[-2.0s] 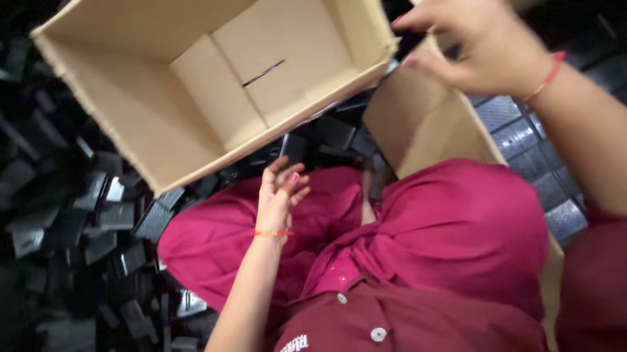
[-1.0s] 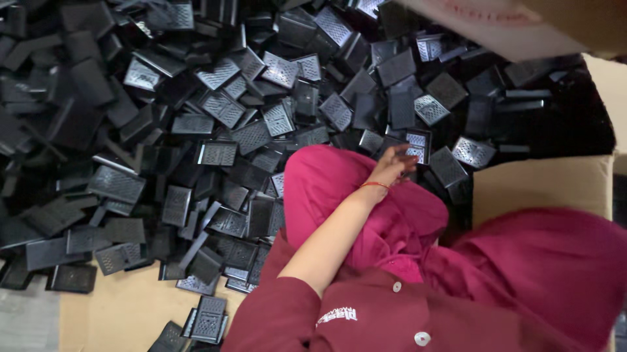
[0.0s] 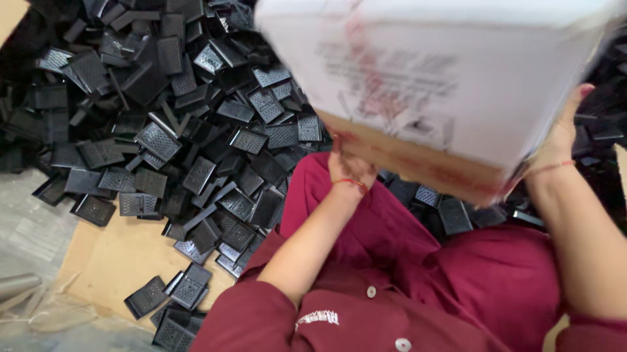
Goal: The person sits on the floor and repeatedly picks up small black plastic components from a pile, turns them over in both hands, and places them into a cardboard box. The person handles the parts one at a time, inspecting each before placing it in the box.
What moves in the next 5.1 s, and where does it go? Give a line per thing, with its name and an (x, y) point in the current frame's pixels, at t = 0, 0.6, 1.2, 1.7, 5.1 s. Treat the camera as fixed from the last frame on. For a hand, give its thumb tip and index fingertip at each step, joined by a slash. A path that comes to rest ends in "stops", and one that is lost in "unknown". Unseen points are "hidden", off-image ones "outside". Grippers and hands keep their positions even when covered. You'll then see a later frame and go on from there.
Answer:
white and brown cardboard box: (431, 93) (455, 136) (458, 131) (450, 137) hidden
left hand: (338, 137)/(358, 127) (360, 203)/(370, 183) (372, 211)/(390, 192) (373, 223)/(391, 209) unknown
right hand: (583, 78)/(526, 67) (569, 127)/(591, 98) (515, 183)/(562, 131) (497, 179)/(559, 124) unknown

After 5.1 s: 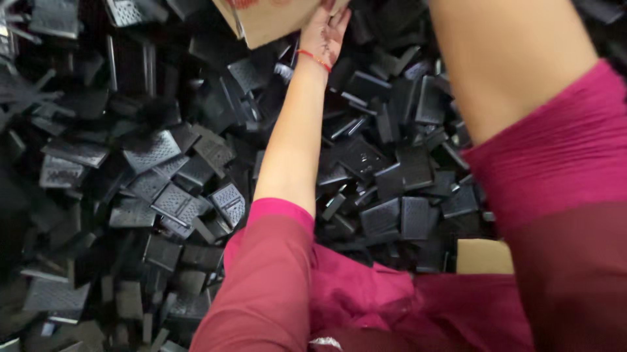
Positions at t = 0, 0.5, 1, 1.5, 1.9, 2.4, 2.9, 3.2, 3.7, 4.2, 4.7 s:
white and brown cardboard box: hidden (305, 72) (343, 152) (365, 284) (360, 306) outside (493, 222) (476, 171) (490, 192) (499, 170) (473, 152)
small black plastic plate: hidden hidden hidden hidden hidden (382, 318) (382, 318) (438, 330) hidden hidden hidden

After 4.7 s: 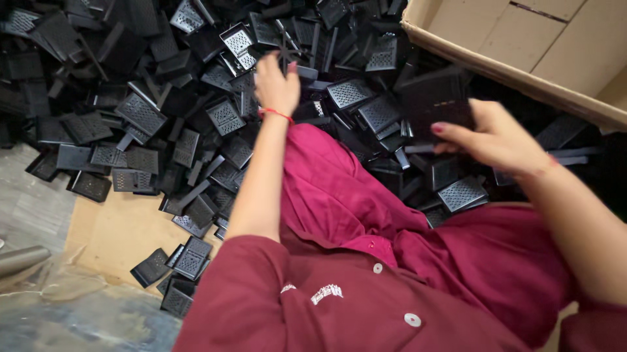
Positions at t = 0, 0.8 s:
black star-shaped plastic sprue: (285, 54) (152, 169)
black perforated plastic part: (436, 101) (467, 87)
left hand: (298, 62)/(280, 49) (122, 144)/(122, 145)
right hand: (440, 129)/(432, 122) (483, 76)/(442, 63)

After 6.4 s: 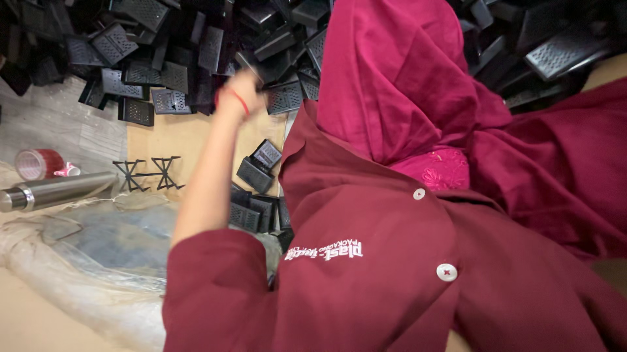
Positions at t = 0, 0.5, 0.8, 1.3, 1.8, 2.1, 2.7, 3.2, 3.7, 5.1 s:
left hand: (274, 96)/(262, 71) (267, 181)/(262, 163) (262, 199)/(260, 187) (273, 213)/(267, 190) outside outside (506, 38)/(520, 5) (496, 4)/outside outside outside

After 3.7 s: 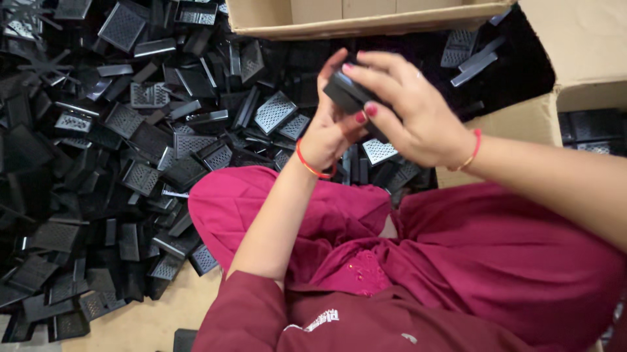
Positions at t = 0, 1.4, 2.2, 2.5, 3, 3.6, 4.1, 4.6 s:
black perforated plastic part: (355, 90) (338, 112) (320, 104) (322, 86) (356, 95) (382, 93) (371, 98) (365, 104)
black perforated plastic part: (345, 100) (331, 119) (310, 112) (313, 97) (343, 107) (368, 106) (359, 106) (353, 114)
left hand: (364, 118)/(338, 52) (346, 135)/(331, 90) (323, 113)/(300, 71) (324, 107)/(289, 52) (361, 131)/(317, 57) (382, 136)/(341, 57) (365, 124)/(331, 64) (363, 136)/(328, 72)
right hand: (372, 108)/(355, 65) (358, 135)/(326, 106) (340, 117)/(309, 90) (350, 99)/(314, 66) (396, 118)/(356, 90) (427, 122)/(386, 94) (404, 110)/(371, 83) (398, 120)/(368, 99)

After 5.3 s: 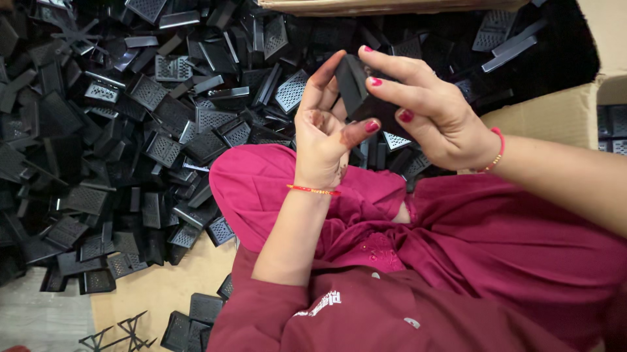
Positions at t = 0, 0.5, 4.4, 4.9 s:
white and brown cardboard box: (392, 5) (392, 5) (312, 53) (318, 55)
left hand: (375, 129)/(339, 59) (374, 135)/(338, 65) (336, 127)/(332, 107) (326, 121)/(320, 113)
right hand: (403, 109)/(369, 89) (401, 118)/(364, 102) (397, 76)/(395, 67) (379, 125)/(363, 98)

